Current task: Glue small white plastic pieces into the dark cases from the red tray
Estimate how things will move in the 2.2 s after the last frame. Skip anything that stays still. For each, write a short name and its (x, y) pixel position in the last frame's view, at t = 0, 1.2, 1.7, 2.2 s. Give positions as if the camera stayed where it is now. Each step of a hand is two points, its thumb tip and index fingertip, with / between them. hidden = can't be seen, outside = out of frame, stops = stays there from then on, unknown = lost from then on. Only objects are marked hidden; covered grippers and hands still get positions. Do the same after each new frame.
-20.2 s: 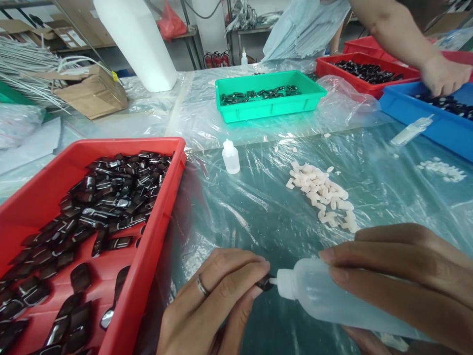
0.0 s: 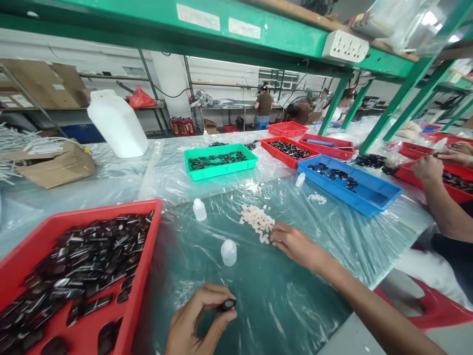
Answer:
small white plastic piece: hidden (225, 304) (234, 304) (242, 303)
right hand: (272, 245)/(271, 242) (233, 317)/(224, 318) (311, 197)/(314, 192) (305, 200)/(307, 197)

